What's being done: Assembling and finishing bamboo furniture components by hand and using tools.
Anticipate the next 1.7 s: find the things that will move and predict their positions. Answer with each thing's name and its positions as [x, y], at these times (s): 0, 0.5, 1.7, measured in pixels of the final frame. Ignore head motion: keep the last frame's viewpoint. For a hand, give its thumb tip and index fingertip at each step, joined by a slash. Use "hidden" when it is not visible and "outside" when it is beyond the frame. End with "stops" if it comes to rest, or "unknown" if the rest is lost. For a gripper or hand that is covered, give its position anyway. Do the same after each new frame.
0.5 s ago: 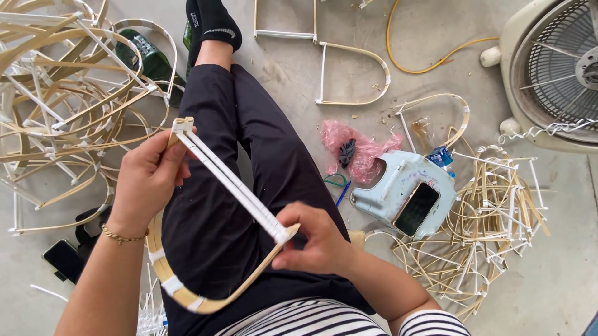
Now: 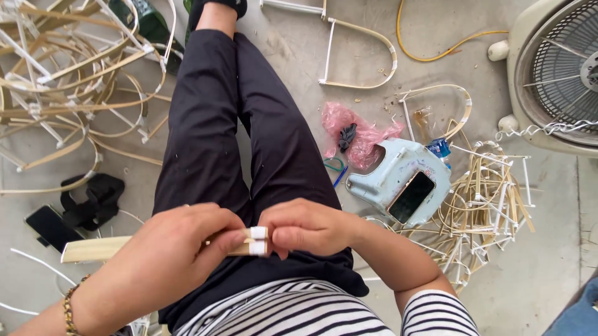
bundle of U-shaped bamboo frames with white crossbars: [168, 248] [167, 275] [123, 205]
left hand: [238, 239]/[239, 231] [256, 282]/[248, 268] [127, 191]/[134, 174]
right hand: [275, 233]/[268, 248] [270, 268]/[283, 275] [320, 195]/[330, 174]

